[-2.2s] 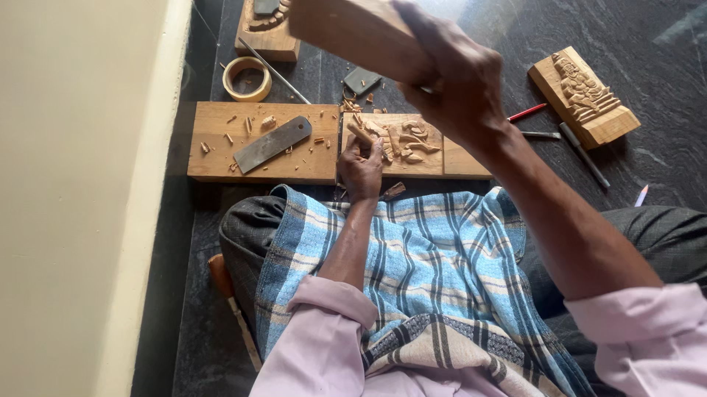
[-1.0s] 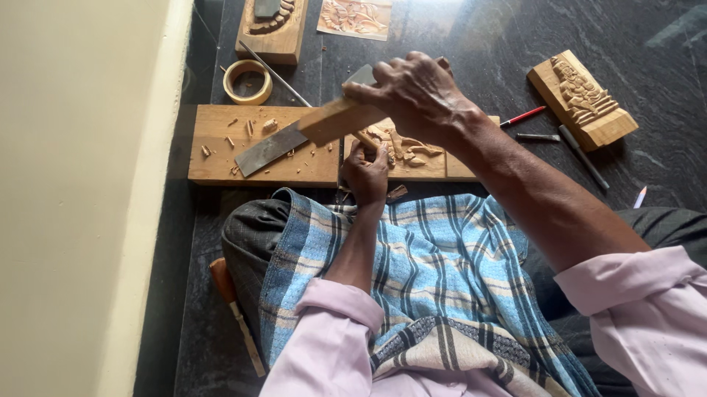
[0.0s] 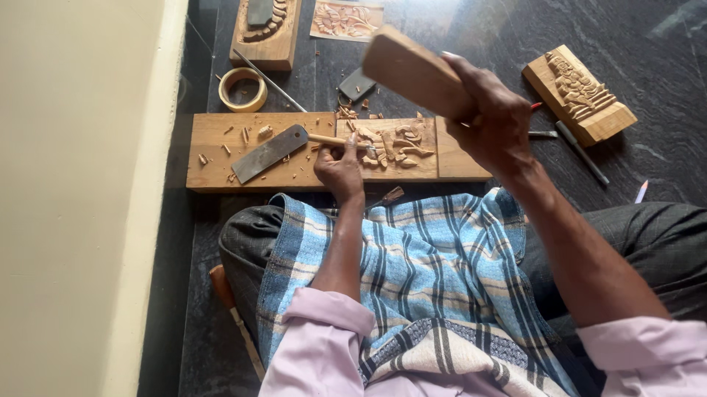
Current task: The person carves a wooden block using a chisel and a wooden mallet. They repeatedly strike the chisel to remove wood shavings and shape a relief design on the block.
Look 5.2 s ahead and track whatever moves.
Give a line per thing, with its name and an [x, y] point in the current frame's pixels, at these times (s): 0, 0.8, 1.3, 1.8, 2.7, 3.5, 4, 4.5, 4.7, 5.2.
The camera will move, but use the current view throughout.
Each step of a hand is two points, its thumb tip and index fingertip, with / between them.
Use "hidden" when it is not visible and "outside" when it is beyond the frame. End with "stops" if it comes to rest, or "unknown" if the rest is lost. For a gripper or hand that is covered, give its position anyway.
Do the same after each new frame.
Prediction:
flat wooden mallet: [429, 79] [409, 79] [379, 90] [362, 120] [362, 124] [393, 90] [382, 105] [366, 134] [357, 128] [369, 125]
small wooden-handled chisel: [339, 142] [353, 138] [355, 141] [363, 157] [363, 158] [357, 143] [362, 147] [364, 158] [363, 151] [365, 148]
left hand: [350, 136]/[348, 139] [370, 142]/[367, 141] [371, 143]/[369, 142] [376, 143]/[373, 145] [377, 145]/[372, 141] [373, 143]/[369, 141] [376, 145]/[374, 144] stops
right hand: [448, 101]/[450, 54] [431, 104]/[434, 52] [410, 92]/[396, 57] [376, 114]/[344, 98] [373, 123]/[341, 108] [417, 97]/[406, 65] [407, 108]/[393, 79] [377, 134]/[358, 112] [374, 127]/[356, 103] [384, 124]/[367, 98]

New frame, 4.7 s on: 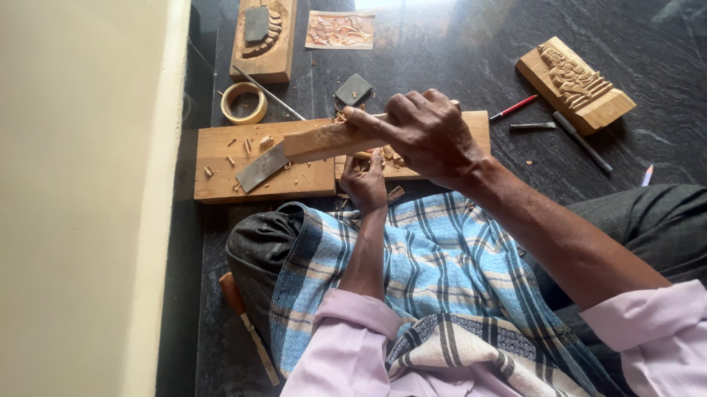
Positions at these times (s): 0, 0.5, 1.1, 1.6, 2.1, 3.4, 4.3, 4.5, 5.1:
flat wooden mallet: [353, 135] [365, 131] [383, 110] [370, 127] [373, 136] [500, 88] [484, 45] [461, 26] [452, 29]
small wooden-handled chisel: [363, 157] [365, 153] [359, 152] [367, 152] [366, 158] [371, 117] stops
left hand: [378, 150]/[376, 146] [377, 147]/[375, 147] [374, 149]/[372, 147] [379, 149]/[375, 143] [378, 150]/[374, 144] [385, 133]/[379, 128] stops
right hand: [370, 133]/[351, 111] [380, 129]/[361, 105] [406, 108]/[389, 84] [386, 127]/[369, 102] [391, 133]/[371, 114] [488, 138]/[520, 79] [471, 100]/[512, 31] [441, 72]/[473, 2] [434, 77]/[461, 9]

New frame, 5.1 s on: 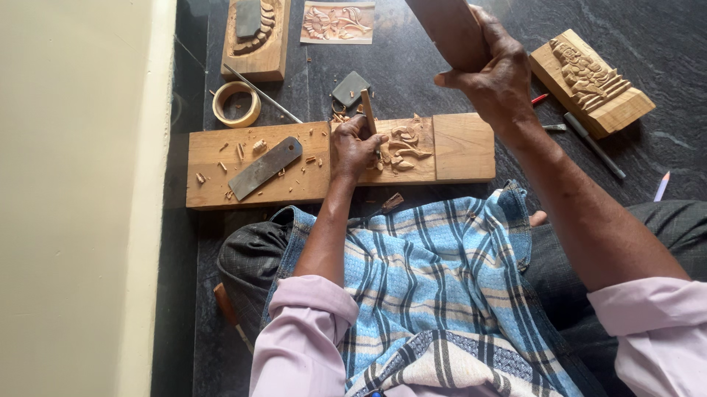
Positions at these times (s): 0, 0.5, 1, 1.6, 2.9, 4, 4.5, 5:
flat wooden mallet: [453, 29] [397, 69] [398, 73] [411, 75] [483, 73] [476, 108] [471, 108] [469, 107]
small wooden-handled chisel: [369, 117] [370, 118] [372, 120] [384, 120] [357, 115] [364, 130] stops
left hand: [385, 137]/[377, 134] [386, 137]/[378, 137] [388, 134]/[380, 135] [391, 141]/[384, 140] [367, 135]/[366, 129] [381, 144]/[377, 137] stops
right hand: [434, 81]/[463, 7] [416, 72]/[399, 48] [421, 78]/[399, 52] [433, 85]/[419, 51] [472, 121]/[505, 65] [469, 160]/[492, 105] [467, 161]/[488, 104] [466, 159]/[486, 105]

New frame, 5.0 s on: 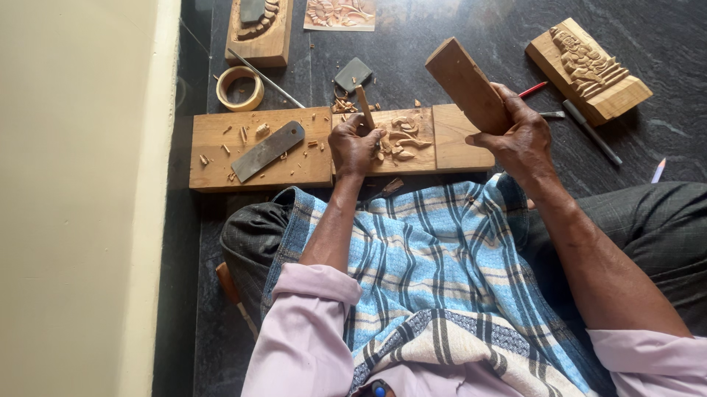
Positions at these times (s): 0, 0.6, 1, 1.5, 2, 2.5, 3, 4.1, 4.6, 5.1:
flat wooden mallet: [471, 88] [445, 37] [394, 57] [398, 53] [403, 62] [452, 37] [442, 42] [417, 67] [450, 48] [479, 70]
left hand: [383, 128]/[378, 124] [383, 130]/[377, 126] [382, 130]/[378, 129] [385, 133]/[378, 132] [389, 136]/[381, 139] [382, 128]/[377, 122] [386, 132]/[380, 126] [388, 135]/[384, 129] [378, 126]/[375, 119] [384, 132]/[380, 126]
right hand: [467, 141]/[487, 86] [439, 87]/[466, 13] [422, 65]/[401, 31] [430, 62]/[424, 44] [426, 71]/[413, 44] [455, 81]/[478, 14] [449, 86]/[466, 20] [437, 89]/[428, 44] [459, 92]/[475, 33] [478, 120]/[505, 59]

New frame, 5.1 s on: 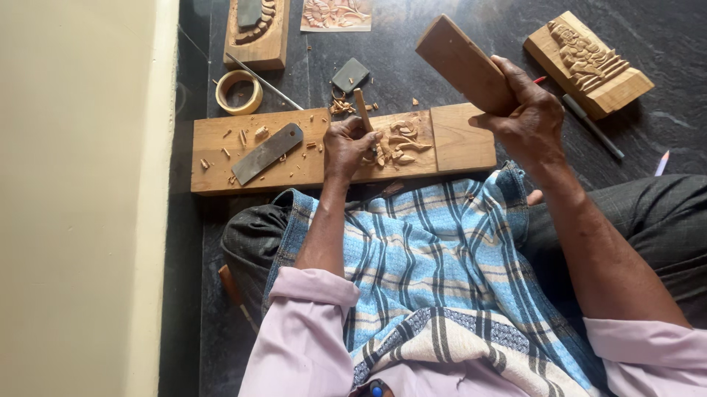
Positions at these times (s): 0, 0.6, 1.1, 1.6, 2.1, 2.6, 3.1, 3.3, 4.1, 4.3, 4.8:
flat wooden mallet: [471, 67] [459, 72] [455, 68] [403, 47] [428, 58] [457, 63] [444, 58] [430, 52] [391, 48] [379, 68] [379, 88]
left hand: [379, 131]/[374, 126] [379, 134]/[375, 127] [380, 135]/[376, 130] [381, 135]/[378, 127] [377, 137]/[374, 136] [377, 137]/[373, 132] [380, 137]/[375, 133] [377, 136]/[372, 132] [374, 137]/[371, 136] [372, 135]/[371, 136] [372, 142]/[370, 142]
right hand: [472, 118]/[496, 55] [462, 123]/[485, 61] [458, 119]/[482, 54] [422, 80]/[428, 26] [445, 89]/[452, 39] [461, 113]/[484, 50] [450, 104]/[471, 41] [440, 102]/[458, 35] [417, 81]/[420, 22] [405, 72]/[387, 42] [398, 89]/[379, 66]

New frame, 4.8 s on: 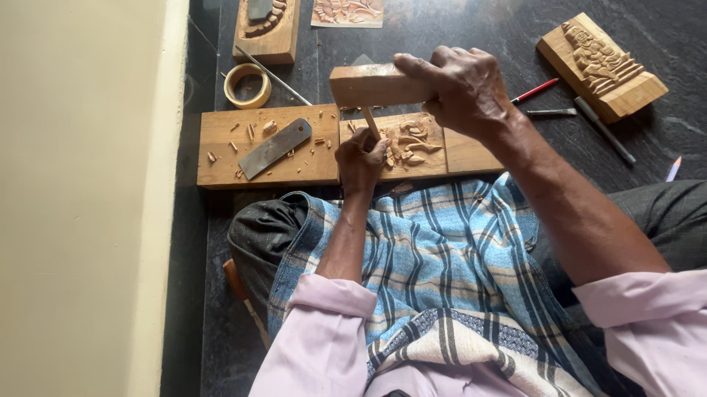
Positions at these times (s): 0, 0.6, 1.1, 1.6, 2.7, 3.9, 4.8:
flat wooden mallet: [395, 85] [414, 65] [432, 65] [429, 57] [415, 81] [437, 54] [432, 60]
small wooden-handled chisel: [371, 125] [358, 123] [368, 120] [376, 118] [380, 121] [381, 114] [388, 117]
left hand: [384, 140]/[382, 139] [376, 128]/[375, 131] [387, 133]/[382, 131] [389, 134]/[387, 131] [391, 134]/[387, 136] [396, 133]/[392, 127] [396, 134]/[395, 132]
right hand: [414, 87]/[397, 63] [434, 84]/[436, 38] [449, 102]/[458, 41] [447, 91]/[457, 33] [437, 96]/[428, 59] [453, 92]/[466, 31] [450, 94]/[463, 44]

